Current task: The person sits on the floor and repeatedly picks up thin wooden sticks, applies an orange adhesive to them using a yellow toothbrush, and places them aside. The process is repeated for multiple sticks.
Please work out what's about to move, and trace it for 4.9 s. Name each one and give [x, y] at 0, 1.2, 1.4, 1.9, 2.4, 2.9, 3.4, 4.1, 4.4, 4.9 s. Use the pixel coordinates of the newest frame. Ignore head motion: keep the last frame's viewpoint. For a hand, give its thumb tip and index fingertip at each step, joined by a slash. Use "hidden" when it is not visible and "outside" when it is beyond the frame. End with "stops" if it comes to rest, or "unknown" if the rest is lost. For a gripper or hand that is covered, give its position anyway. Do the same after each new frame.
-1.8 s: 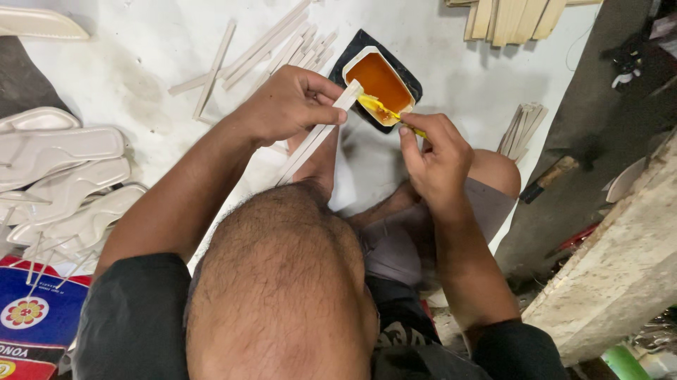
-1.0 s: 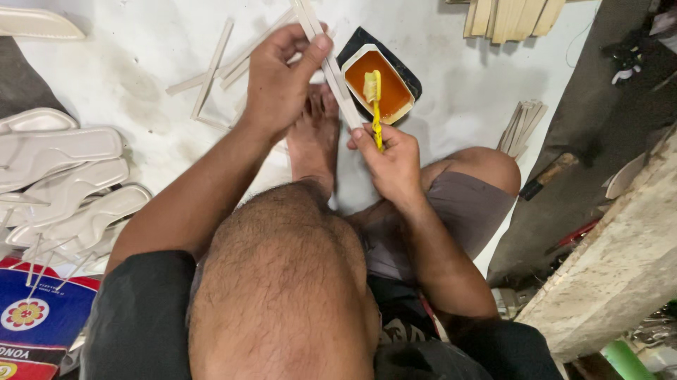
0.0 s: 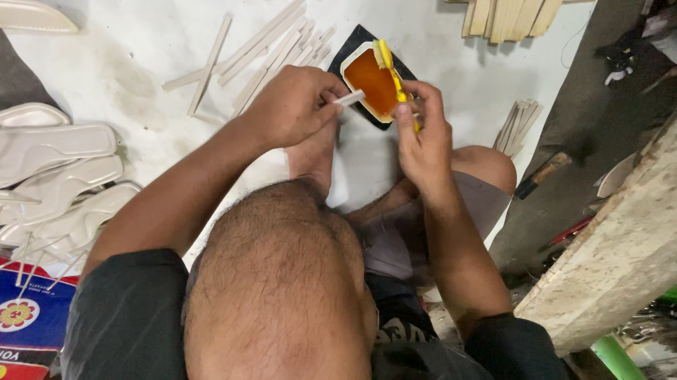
yellow toothbrush: [398, 84] [394, 119] [406, 83] [391, 16] outside outside [390, 40] [382, 52] [391, 55] [401, 54]
pair of thin pale sticks: [341, 101] [315, 123] [327, 113] [343, 43] outside outside hidden hidden hidden hidden
pair of thin pale sticks: hidden hidden hidden hidden hidden hidden [306, 83] [310, 133] [312, 128] [311, 123]
left hand: [339, 110]/[343, 98] [343, 103]/[350, 95] [352, 91]/[356, 79] [350, 10]/outside [241, 51]/[212, 16] [236, 61]/[235, 53] [270, 106]/[262, 94] [327, 116]/[326, 101] [321, 105]/[325, 105] [327, 105]/[327, 99]
right hand: [402, 105]/[405, 89] [403, 130]/[403, 116] [409, 98]/[414, 80] [354, 57]/[395, 0] outside outside [350, 73]/[351, 61] [341, 98]/[346, 95] [347, 98]/[351, 89] [352, 92]/[355, 85]

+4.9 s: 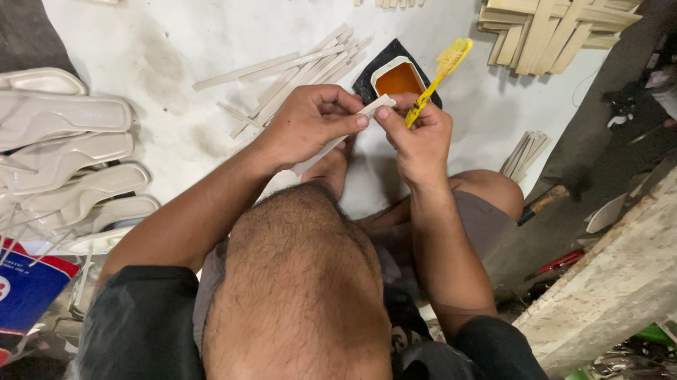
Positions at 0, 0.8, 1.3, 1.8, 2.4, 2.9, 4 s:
yellow toothbrush: [436, 82] [427, 135] [405, 134] [409, 127] [382, 125] [396, 118] [398, 126]
pair of thin pale sticks: [341, 135] [323, 131] [333, 153] [341, 145] [338, 77] [369, 135] [323, 137]
left hand: [364, 121]/[361, 115] [349, 115]/[345, 107] [368, 138]/[369, 127] [367, 132]/[366, 121] [330, 34]/[330, 22] [371, 146]/[378, 134] [358, 113]/[359, 102]
right hand: [383, 111]/[387, 104] [435, 154]/[435, 141] [412, 147]/[416, 135] [412, 142]/[416, 128] [357, 145]/[359, 144] [383, 143]/[386, 141] [407, 133]/[411, 122]

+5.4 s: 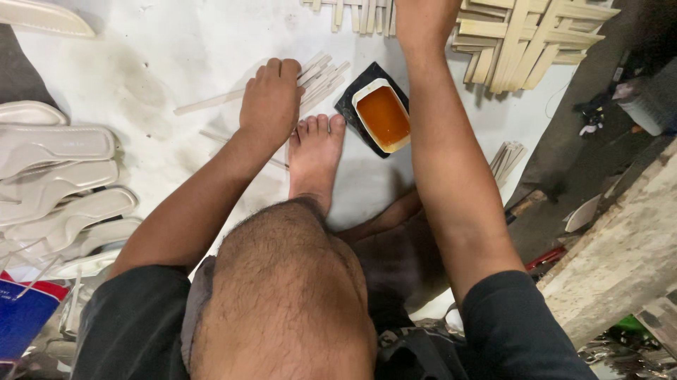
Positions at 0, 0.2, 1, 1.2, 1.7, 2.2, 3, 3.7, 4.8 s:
yellow toothbrush: [432, 27] [440, 7] [404, 99] [398, 105] [425, 144] [396, 158] [374, 148] [392, 130] [396, 139]
pair of thin pale sticks: hidden hidden [337, 154] [332, 153] [321, 149] [326, 174] [352, 115] [334, 123] [319, 135]
left hand: [300, 91]/[294, 73] [298, 89]/[294, 77] [354, 149]/[351, 133] [351, 142]/[348, 128] [341, 134]/[339, 121] [358, 160]/[359, 148] [358, 89]/[358, 76] [369, 155]/[378, 142] [351, 115]/[352, 110]

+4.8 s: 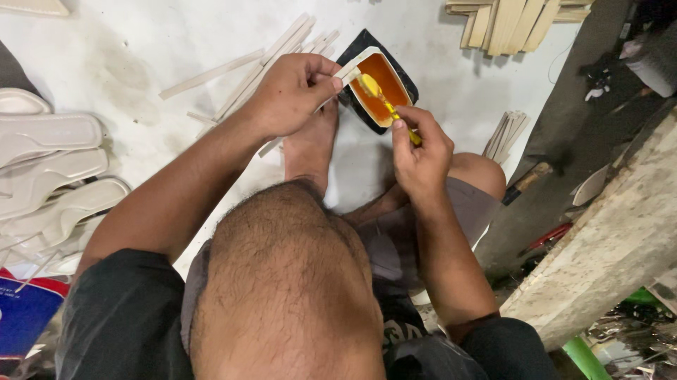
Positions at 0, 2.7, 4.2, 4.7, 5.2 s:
yellow toothbrush: [390, 109] outside [408, 48] [404, 56] [435, 79]
pair of thin pale sticks: hidden hidden [329, 113] [331, 124] [323, 129]
left hand: [341, 85]/[342, 82] [280, 58]/[277, 45] [337, 109]/[334, 100] [344, 115]/[341, 110] [322, 135]/[337, 131]
right hand: [397, 119]/[399, 107] outside [363, 85]/[367, 74] [365, 92]/[366, 79] [346, 109]/[347, 98]

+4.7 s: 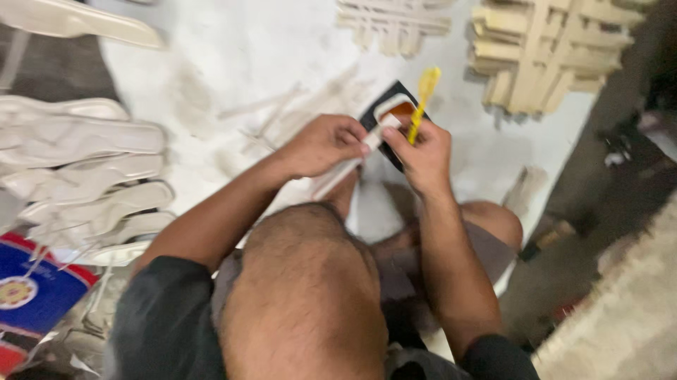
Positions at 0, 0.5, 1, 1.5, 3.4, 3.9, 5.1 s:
yellow toothbrush: [422, 106] [399, 93] [437, 74] [459, 72] [434, 173] stops
pair of thin pale sticks: [357, 157] [349, 159] [379, 125] [376, 136] [378, 155] [372, 161] [381, 166]
left hand: [368, 150]/[366, 146] [347, 164]/[361, 163] [387, 137]/[386, 121] [401, 126]/[397, 117] [394, 157]/[390, 144] [381, 168]/[379, 160] [385, 173]/[389, 160]
right hand: [389, 133]/[391, 123] [371, 145]/[373, 136] [397, 118]/[400, 114] [414, 108]/[417, 107] outside outside unknown

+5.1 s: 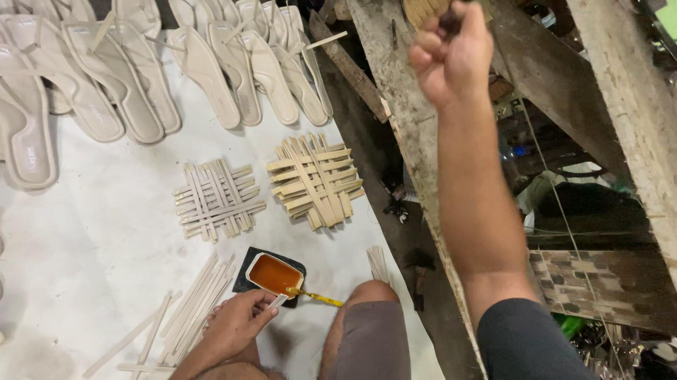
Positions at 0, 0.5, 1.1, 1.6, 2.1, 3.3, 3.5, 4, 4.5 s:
yellow toothbrush: [315, 297] [315, 297] [315, 297] [311, 311] [315, 299] [295, 297] [292, 302] [254, 324] [267, 307]
pair of thin pale sticks: [271, 307] [265, 307] [239, 312] [240, 335] [239, 338] [254, 340] [255, 309] [212, 304] [214, 292]
left hand: [276, 309]/[275, 301] [270, 312]/[271, 303] [248, 301]/[243, 294] [251, 309]/[246, 303] [252, 311]/[246, 307] [270, 315]/[270, 311] [255, 289]/[255, 284] [218, 309]/[216, 303] [252, 313]/[245, 316]

